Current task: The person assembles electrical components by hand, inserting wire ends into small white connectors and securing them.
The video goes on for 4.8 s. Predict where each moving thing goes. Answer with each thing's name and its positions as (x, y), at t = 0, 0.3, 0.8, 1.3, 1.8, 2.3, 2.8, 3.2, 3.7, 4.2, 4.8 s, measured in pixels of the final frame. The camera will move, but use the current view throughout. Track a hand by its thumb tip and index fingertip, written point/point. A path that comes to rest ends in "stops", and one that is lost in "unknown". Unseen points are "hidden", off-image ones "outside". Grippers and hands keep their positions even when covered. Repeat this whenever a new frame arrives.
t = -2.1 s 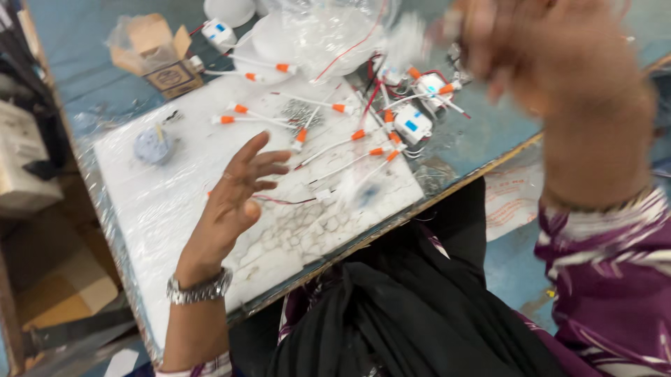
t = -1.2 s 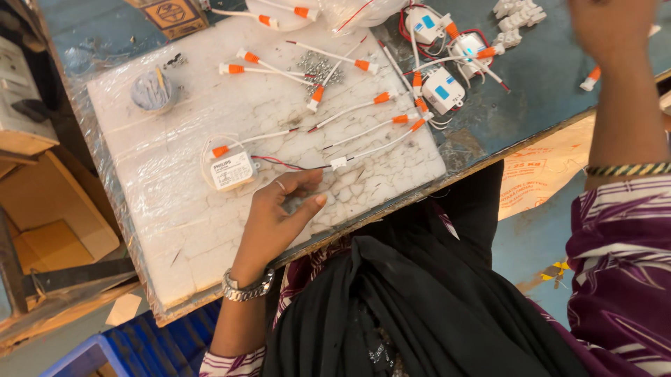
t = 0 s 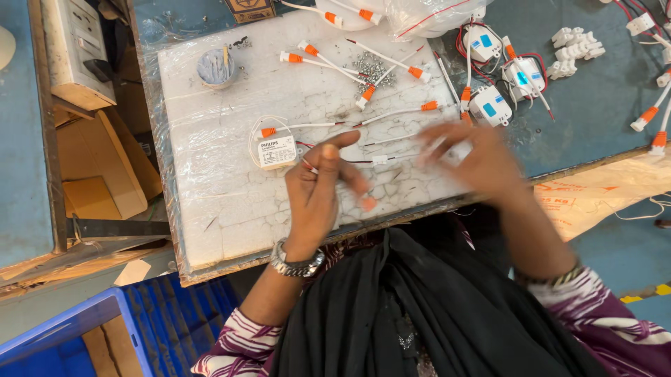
white LED driver with red and black wires: (481, 44) (492, 35) outside (370, 161) (356, 198) (331, 184) (319, 187) (302, 197) (285, 194) (281, 192) (290, 196)
white cable with orange plug: (341, 183) (280, 176) (319, 156) stops
left hand: (336, 146)/(355, 133) (376, 171)/(355, 136) (393, 150)/(380, 112) (378, 181)/(373, 128) (364, 194)/(358, 167) (329, 180)/(323, 148) (319, 184)/(312, 162) (301, 189)/(291, 174) (350, 188)/(348, 166) (357, 183)/(354, 169) (390, 191)/(386, 188)
right hand: (436, 154)/(433, 141) (483, 49)/(502, 9) (507, 21)/outside (385, 184)/(392, 136) (395, 182)/(394, 169) (417, 179)/(412, 178) (406, 176)/(403, 177) (399, 179)/(398, 178) (387, 188)/(387, 184) (398, 181)/(397, 179) (403, 188)/(400, 181)

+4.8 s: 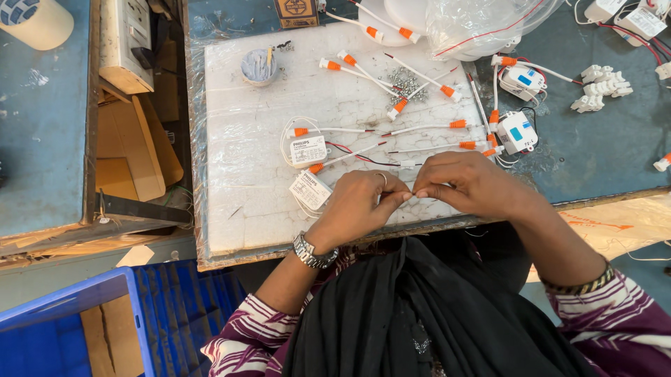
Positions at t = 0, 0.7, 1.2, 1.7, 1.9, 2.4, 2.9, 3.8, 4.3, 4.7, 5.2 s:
left hand: (408, 195)/(404, 193) (393, 183)/(396, 176) (388, 181)/(389, 179) (381, 183)/(381, 180) (380, 183)/(380, 181) (396, 180)/(396, 172) (395, 179)/(393, 174) (392, 184)/(391, 179) (395, 184)/(393, 181) (394, 192)/(391, 188) (394, 192)/(393, 187)
right hand: (421, 194)/(418, 187) (408, 180)/(405, 172) (407, 175)/(405, 171) (405, 175)/(401, 172) (402, 177)/(399, 173) (411, 169)/(408, 168) (417, 173)/(414, 161) (412, 176)/(412, 170) (408, 175)/(409, 169) (419, 172)/(410, 180) (412, 178)/(404, 185)

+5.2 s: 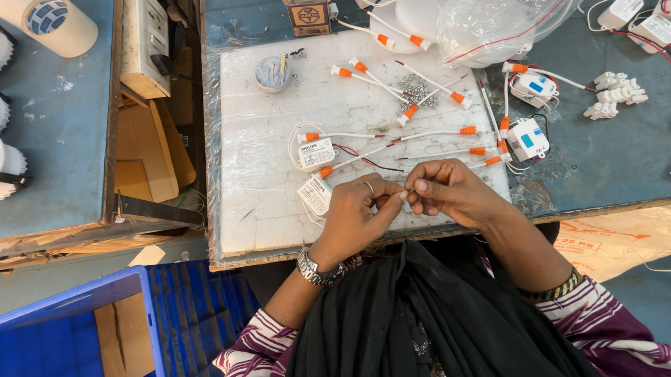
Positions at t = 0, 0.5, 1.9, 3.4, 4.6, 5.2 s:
white LED driver with red and black wires: (316, 195) (315, 193) (316, 194) (319, 200) (314, 198) (327, 210)
left hand: (401, 197)/(401, 192) (402, 196)/(402, 191) (398, 193)/(395, 192) (396, 185)/(395, 180) (386, 183)/(385, 185) (394, 174)/(393, 177)
right hand: (420, 184)/(412, 190) (413, 185)/(409, 191) (409, 190)/(414, 181) (517, 94)/(523, 86) (558, 114)/(572, 103) (554, 128)/(563, 118)

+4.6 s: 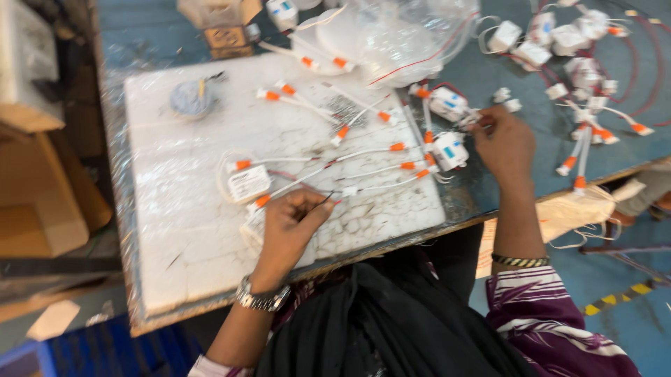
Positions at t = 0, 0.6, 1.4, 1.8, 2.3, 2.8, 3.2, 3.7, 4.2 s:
white LED driver with red and black wires: (255, 230) (270, 242) (260, 234) stops
small white terminal connector: hidden hidden (515, 107) (385, 185) (365, 192) (361, 196) (362, 203) (358, 200) (358, 198)
left hand: (329, 207)/(329, 208) (337, 198)/(335, 200) (335, 186)/(335, 190) (334, 199)/(333, 200) (340, 208)/(337, 207) (343, 215)/(341, 209) (347, 220)/(344, 210) (345, 213)/(343, 210) (342, 208)/(340, 207)
right hand: (472, 126)/(482, 117) (470, 138)/(476, 129) (503, 124)/(512, 109) (389, 191)/(392, 172) (367, 199)/(360, 179) (365, 204)/(357, 170) (361, 211)/(360, 183) (359, 209)/(357, 192) (360, 207)/(354, 190)

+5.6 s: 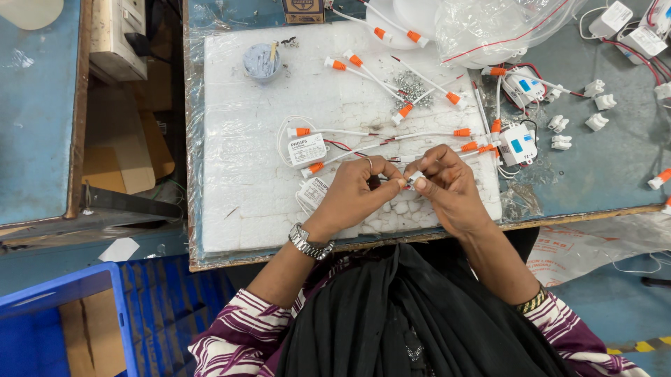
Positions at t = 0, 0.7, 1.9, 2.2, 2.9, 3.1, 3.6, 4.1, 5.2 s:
white LED driver with red and black wires: (312, 195) (317, 194) (323, 184) (321, 184) (319, 193) (316, 194) hidden hidden hidden
small white terminal connector: (415, 179) (413, 174) (397, 174) (401, 178) (419, 184) (421, 181) (382, 136) (380, 151) (390, 150)
left hand: (401, 184)/(397, 185) (401, 179)/(399, 174) (405, 174)/(401, 177) (402, 180)/(396, 182) (409, 188)/(402, 187) (407, 186)/(399, 186) (366, 159)/(377, 132) (378, 145)/(387, 149) (357, 145)/(382, 148)
right hand: (416, 183)/(425, 166) (412, 178)/(423, 172) (413, 173)/(410, 166) (415, 180)/(411, 171) (419, 190)/(424, 172) (426, 187)/(431, 164) (622, 68)/(626, 61) outside (599, 93)/(595, 86)

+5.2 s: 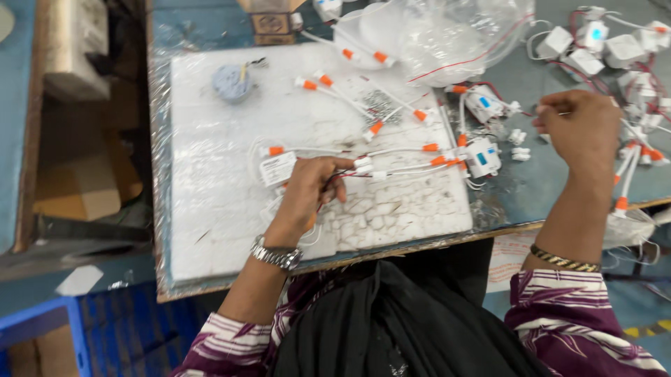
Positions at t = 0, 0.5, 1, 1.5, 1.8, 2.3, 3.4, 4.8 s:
small white terminal connector: (363, 165) (349, 166) (342, 155) (352, 143) stops
white cable with orange plug: (398, 101) (398, 101) (379, 83) (390, 121) (403, 165) (404, 179) (416, 184) (405, 207)
left hand: (329, 163)/(354, 165) (350, 169)/(351, 169) (345, 165)/(341, 164) (359, 161)/(350, 125) (392, 180)/(390, 164) (389, 182)/(390, 175) (406, 195)/(407, 188) (396, 218)/(396, 220)
right hand: (550, 109)/(546, 104) (436, 101)/(441, 96) (381, 87)/(383, 82) (400, 123)/(393, 115) (413, 168)/(403, 160) (418, 187)/(411, 175) (424, 187)/(417, 171) (415, 213)/(409, 202)

